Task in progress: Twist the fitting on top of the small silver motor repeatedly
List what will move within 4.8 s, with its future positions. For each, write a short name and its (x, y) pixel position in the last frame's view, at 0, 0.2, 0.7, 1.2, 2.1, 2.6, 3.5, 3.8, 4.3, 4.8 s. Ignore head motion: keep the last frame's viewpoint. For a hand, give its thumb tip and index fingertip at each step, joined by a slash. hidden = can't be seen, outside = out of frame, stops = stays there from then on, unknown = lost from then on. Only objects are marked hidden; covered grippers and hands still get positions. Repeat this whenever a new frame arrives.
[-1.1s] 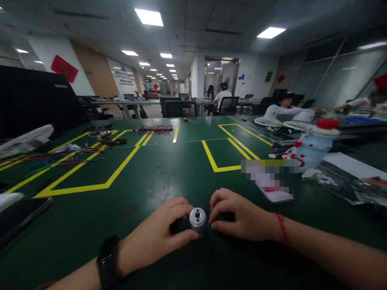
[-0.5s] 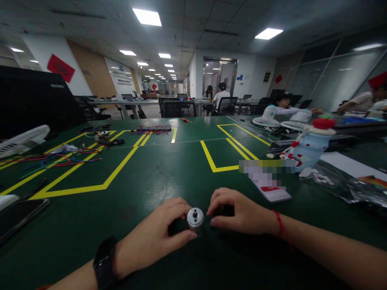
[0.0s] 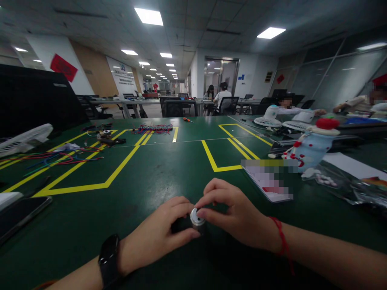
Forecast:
small dark metal fitting: (202, 217) (198, 213) (198, 214) (198, 215) (202, 198) (213, 227) (205, 205) (203, 208) (199, 212) (199, 214)
right hand: (200, 214)/(197, 210) (202, 213)/(197, 209) (209, 220)/(197, 214) (226, 172)/(219, 183) (205, 202)/(203, 200) (217, 215)/(211, 212) (207, 208)/(206, 205) (201, 215)/(199, 213) (205, 216)/(199, 212) (213, 194)/(216, 200)

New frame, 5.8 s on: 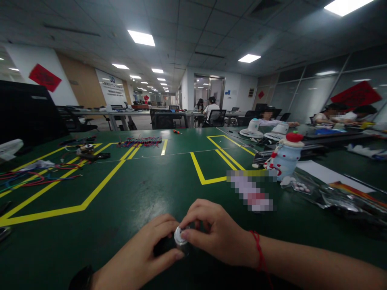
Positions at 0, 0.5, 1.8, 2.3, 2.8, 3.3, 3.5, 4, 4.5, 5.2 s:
small dark metal fitting: (190, 235) (196, 236) hidden (181, 233) (187, 238) (193, 244) (195, 242) (195, 242) (179, 232) (181, 233)
right hand: (182, 238)/(179, 230) (199, 241)/(197, 237) (181, 238)/(175, 235) (197, 210)/(197, 213) (179, 234)/(177, 232) (199, 251)/(191, 245) (199, 226)/(193, 221) (199, 247)/(194, 236) (181, 237)/(175, 235) (197, 211)/(197, 218)

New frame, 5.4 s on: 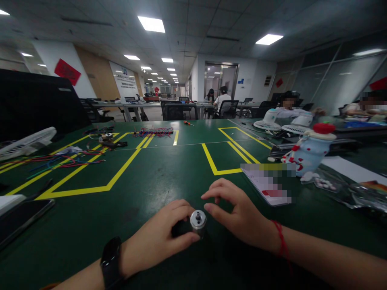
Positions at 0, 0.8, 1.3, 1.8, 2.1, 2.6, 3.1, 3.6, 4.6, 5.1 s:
small dark metal fitting: (198, 218) (198, 218) (208, 227) (197, 216) (197, 217) (198, 218) (205, 224) (211, 231) (196, 212) (197, 216)
right hand: (207, 209)/(202, 201) (217, 203)/(211, 202) (213, 231)/(209, 228) (200, 219)/(195, 217) (200, 225)/(191, 218) (223, 181)/(218, 191) (198, 216)/(197, 212) (216, 237)/(211, 232) (200, 214)/(194, 210) (204, 217)/(194, 215)

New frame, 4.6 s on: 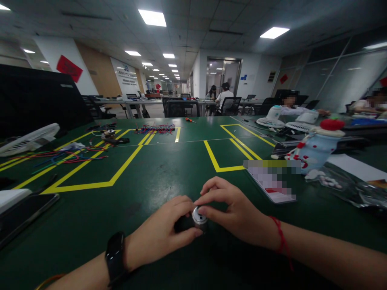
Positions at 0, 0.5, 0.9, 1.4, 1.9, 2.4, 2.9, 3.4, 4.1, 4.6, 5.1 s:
small dark metal fitting: (198, 209) (199, 212) (199, 213) (199, 213) (205, 195) (211, 210) (217, 225) (198, 213) (200, 213) (203, 202) (218, 226)
right hand: (202, 211)/(196, 206) (206, 214)/(196, 211) (224, 181)/(220, 193) (213, 200)/(214, 207) (208, 201)/(206, 201) (217, 228)/(211, 221) (219, 224)/(218, 219) (201, 218)/(196, 214) (211, 205)/(207, 198) (207, 205)/(205, 204) (220, 215)/(214, 209)

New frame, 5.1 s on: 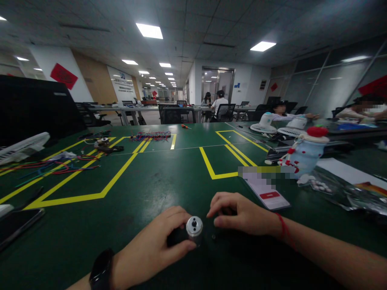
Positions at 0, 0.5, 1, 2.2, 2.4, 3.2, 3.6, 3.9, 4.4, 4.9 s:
small dark metal fitting: (213, 237) (205, 214) hidden (209, 232) (210, 234) (204, 213) (199, 219) (195, 224) stops
right hand: (215, 226)/(208, 219) (206, 221)/(204, 216) (196, 230)/(191, 225) (210, 234)/(207, 231) (216, 241)/(208, 235) (207, 221)/(205, 217) (201, 233)/(192, 229) (219, 211)/(211, 211) (204, 226)/(197, 213) (200, 223)/(198, 220)

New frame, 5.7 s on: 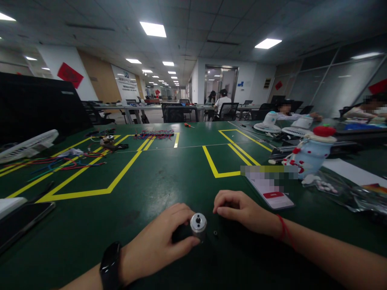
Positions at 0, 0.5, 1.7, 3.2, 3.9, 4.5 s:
small dark metal fitting: (215, 234) (207, 211) (200, 220) (209, 216) (199, 221) (199, 221)
right hand: (217, 213)/(215, 215) (209, 215)/(208, 211) (208, 210)/(207, 213) (212, 220)/(210, 216) (215, 192)/(213, 198) (204, 214)/(201, 210)

